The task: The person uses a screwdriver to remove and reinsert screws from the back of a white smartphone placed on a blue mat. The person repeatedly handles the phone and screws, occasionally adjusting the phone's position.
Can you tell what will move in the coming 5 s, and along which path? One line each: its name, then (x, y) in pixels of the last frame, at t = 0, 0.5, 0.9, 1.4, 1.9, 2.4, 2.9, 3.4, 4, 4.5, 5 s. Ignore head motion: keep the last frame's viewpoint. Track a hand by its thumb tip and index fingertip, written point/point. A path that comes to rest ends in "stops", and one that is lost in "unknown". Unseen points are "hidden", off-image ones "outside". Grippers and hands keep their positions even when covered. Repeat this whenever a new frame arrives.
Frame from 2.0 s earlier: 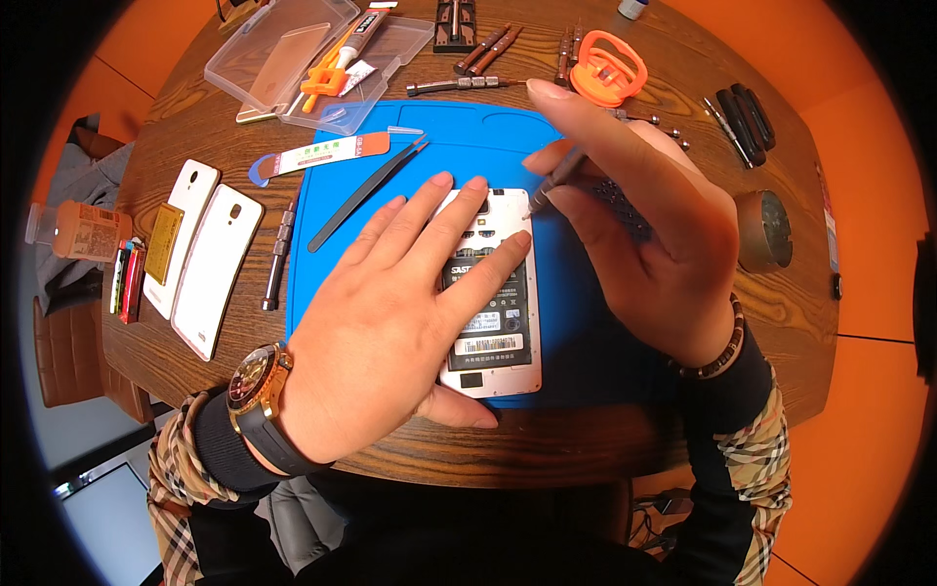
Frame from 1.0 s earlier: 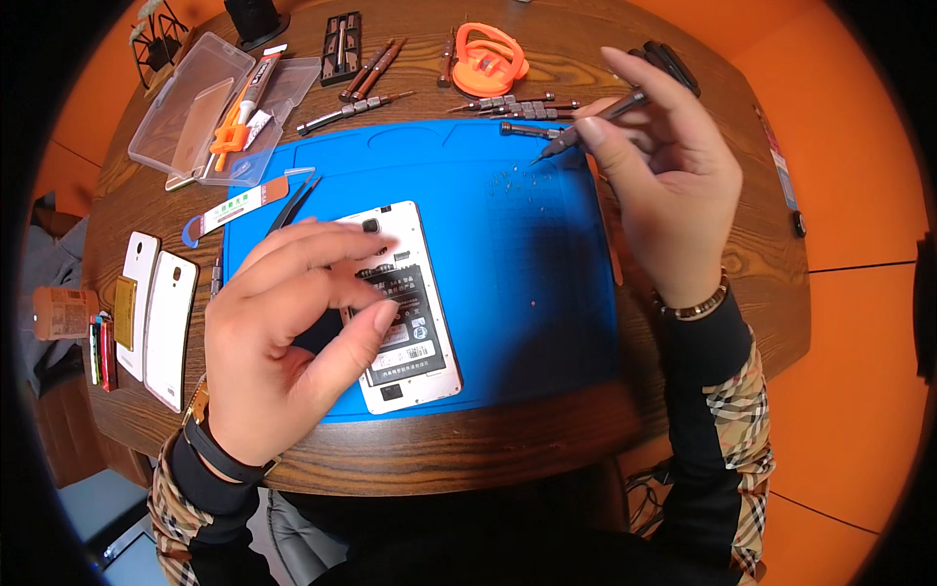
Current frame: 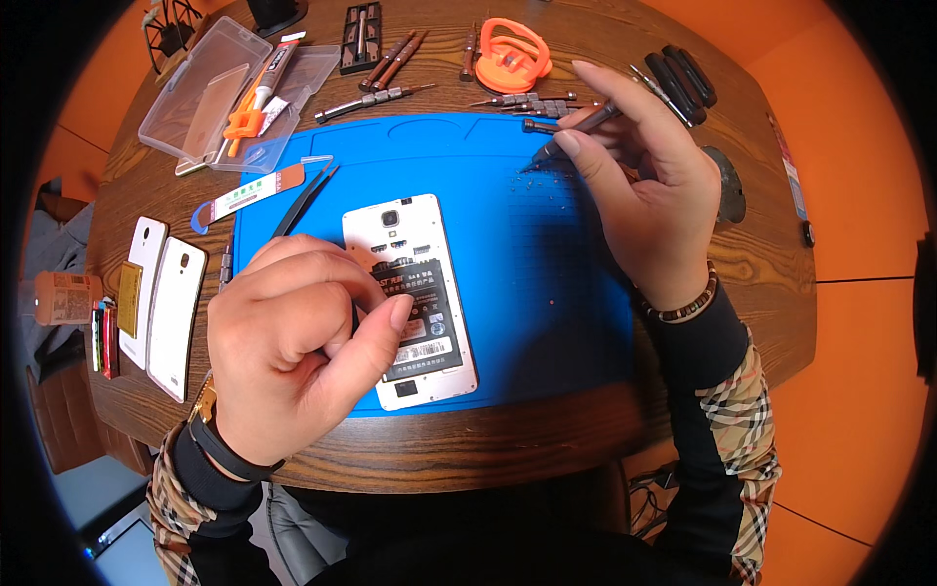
precision screwdriver: (572, 133) (551, 165) (509, 195) (497, 205) (497, 206) (492, 214) (487, 252) (482, 241) (507, 219) (616, 158) (606, 165)
white smartphone with exposed battery: (413, 302) (413, 302) (413, 302) (413, 302) (413, 302) (413, 302) (413, 302) (413, 302) (411, 297) (437, 298) (433, 302)
left hand: (396, 311)/(330, 360) (397, 308)/(406, 258) (409, 306)/(413, 265) (407, 304)/(400, 275) (406, 303)/(396, 284) (406, 307)/(393, 286) (406, 309)/(389, 289) (409, 298)/(388, 287) (419, 309)/(394, 228) (480, 387)/(425, 349) (409, 379)/(385, 250)
right hand: (561, 138)/(572, 67) (565, 156)/(573, 70) (518, 183)/(518, 97) (506, 188)/(507, 104) (507, 192)/(510, 103) (496, 217)/(507, 107) (480, 287)/(474, 132) (466, 280)/(486, 93) (506, 221)/(546, 99) (634, 152)/(670, 71) (642, 158)/(678, 44)

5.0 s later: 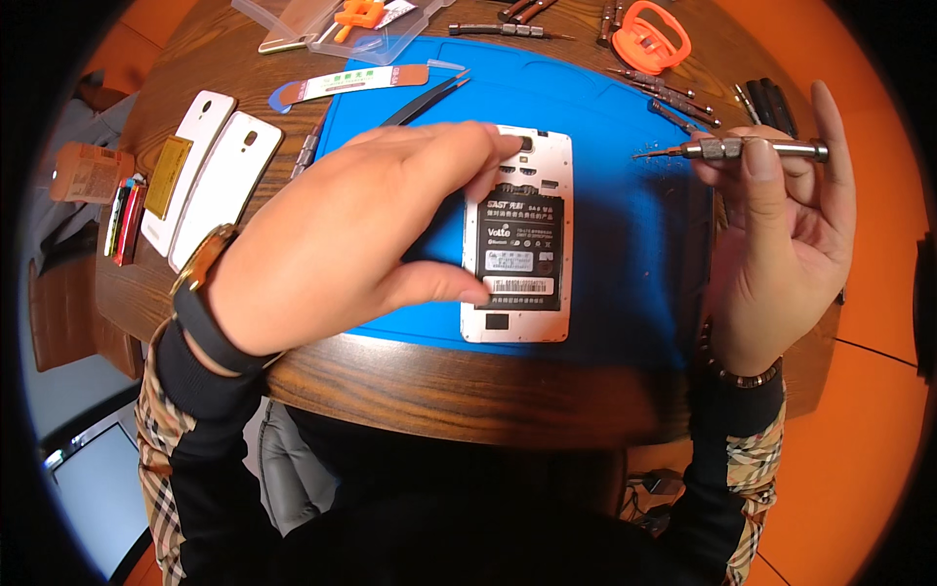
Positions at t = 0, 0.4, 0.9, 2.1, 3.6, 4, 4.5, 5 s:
precision screwdriver: (732, 149) (700, 200) (522, 270) (437, 282) (444, 300) hidden hidden hidden
white smartphone with exposed battery: (520, 237) (518, 238) (475, 236) (451, 227) (470, 209) (501, 206) stops
left hand: (481, 309)/(494, 166) (467, 294)/(475, 179) (457, 288)/(444, 180) (443, 278)/(419, 170) (453, 274)/(432, 169) (465, 271)/(457, 173) (471, 275)/(455, 181) (466, 276)/(452, 183)
right hand: (773, 152)/(804, 75) (727, 192)/(779, 106) (527, 289)/(597, 100) (464, 298)/(399, 194) (472, 318)/(409, 274) (453, 344)/(390, 347) (464, 335)/(406, 339) (457, 357)/(369, 360)

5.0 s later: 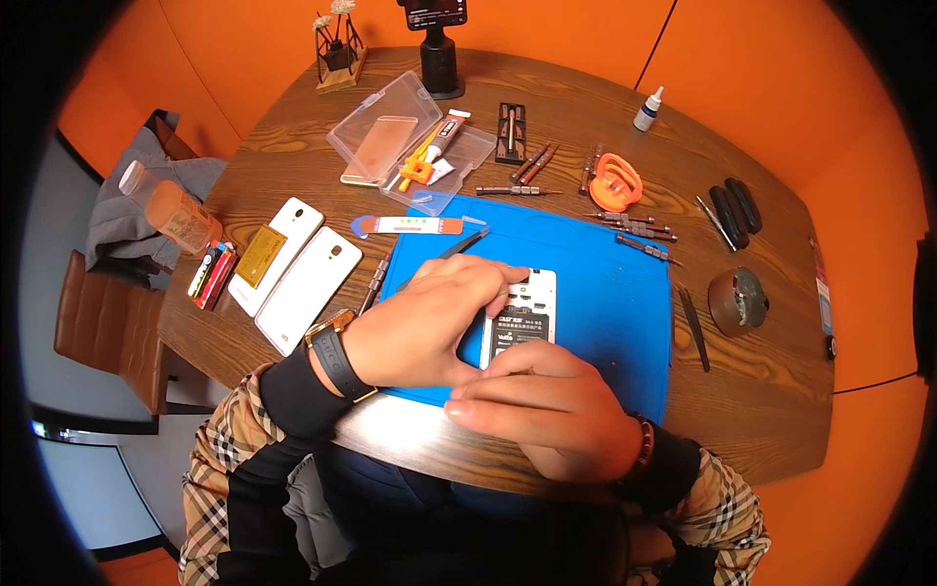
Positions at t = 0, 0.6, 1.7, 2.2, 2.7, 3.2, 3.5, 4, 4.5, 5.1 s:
precision screwdriver: hidden hidden hidden hidden hidden hidden hidden (633, 292) (702, 240) (673, 250)
left hand: (497, 379)/(493, 315) (491, 366)/(497, 306) (492, 371)/(503, 302) (487, 377)/(526, 280) (491, 381)/(527, 278) (500, 376)/(495, 315) (501, 375)/(495, 316) (503, 374)/(502, 297) (496, 401)/(512, 299) (500, 389)/(514, 301)
right hand: (492, 429)/(444, 419) (502, 405)/(461, 409) (494, 420)/(447, 415) (491, 418)/(456, 418) (493, 418)/(457, 417) (492, 419)/(455, 419) (491, 420)/(456, 418) (625, 308)/(655, 250) (695, 246)/(718, 192) (665, 255)/(681, 201)

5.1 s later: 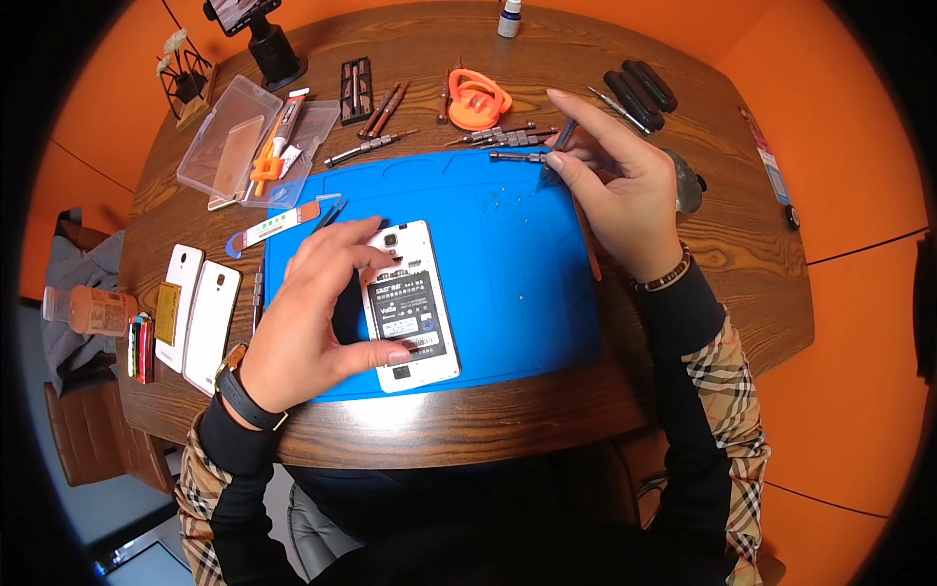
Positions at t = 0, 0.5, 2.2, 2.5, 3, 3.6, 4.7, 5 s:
precision screwdriver: (556, 149) (554, 152) (465, 224) (464, 225) (463, 227) (465, 234) (450, 255) (446, 252)
left hand: (408, 360)/(389, 265) (378, 300)/(356, 268) (422, 308)/(413, 290) (419, 311)/(410, 296) (419, 305)/(411, 297) (418, 303)/(410, 294) unknown
right hand: (551, 157)/(547, 92) (549, 161)/(542, 97) (461, 233)/(477, 133) (459, 236)/(474, 133) (462, 239)/(471, 136) (462, 253)/(470, 146) (454, 284)/(436, 176) (435, 283)/(440, 171)

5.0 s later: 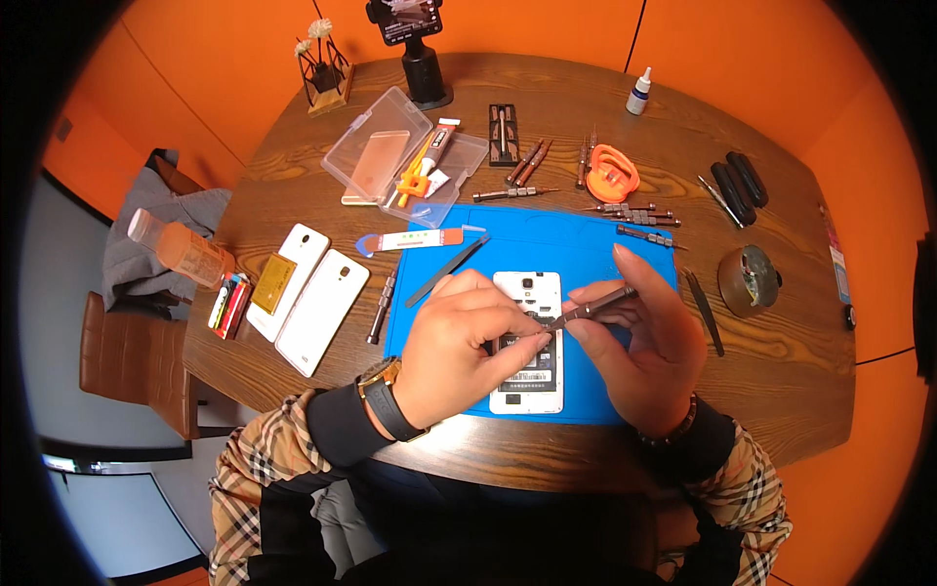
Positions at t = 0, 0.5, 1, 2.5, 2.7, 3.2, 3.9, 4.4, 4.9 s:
precision screwdriver: (589, 309) (591, 292) (642, 249) (596, 235) (589, 236) (585, 241) (571, 246) (583, 262) (582, 261)
left hand: (539, 344)/(536, 335) (529, 340)/(522, 323) (533, 356)/(525, 306) (527, 406)/(544, 290) (525, 406)/(543, 291) (527, 405)/(542, 290) (536, 399)/(551, 286) (540, 406)/(549, 301) (527, 409)/(545, 302)
right hand: (568, 331)/(602, 244) (574, 315)/(618, 218) (631, 261)/(672, 191) (589, 255)/(597, 179) (584, 254)/(588, 182) (580, 257)/(580, 187) (573, 263)/(552, 202) (586, 276)/(569, 218) (586, 276)/(566, 224)

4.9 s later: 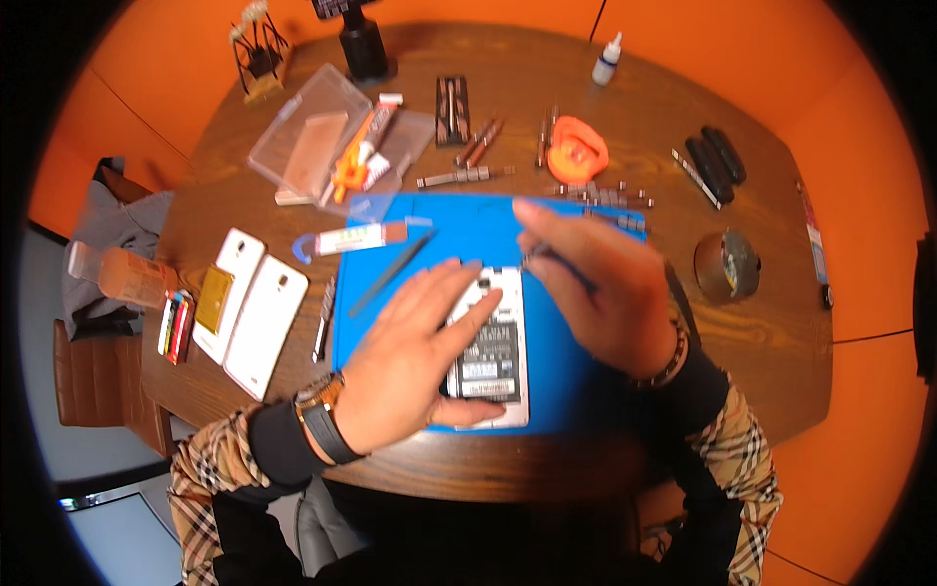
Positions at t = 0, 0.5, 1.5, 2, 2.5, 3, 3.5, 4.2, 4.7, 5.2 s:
precision screwdriver: (539, 251) (539, 240) (540, 240) (539, 241) (538, 241) (536, 242) (535, 247) (543, 245) (655, 201) (638, 206)
right hand: (544, 267)/(518, 210) (546, 256)/(519, 190) (545, 252)/(523, 186) (543, 255)/(521, 188) (545, 256)/(516, 192) (546, 255)/(516, 192) (542, 257)/(515, 197) (541, 258)/(527, 188) (645, 205)/(679, 136) (631, 208)/(646, 147)

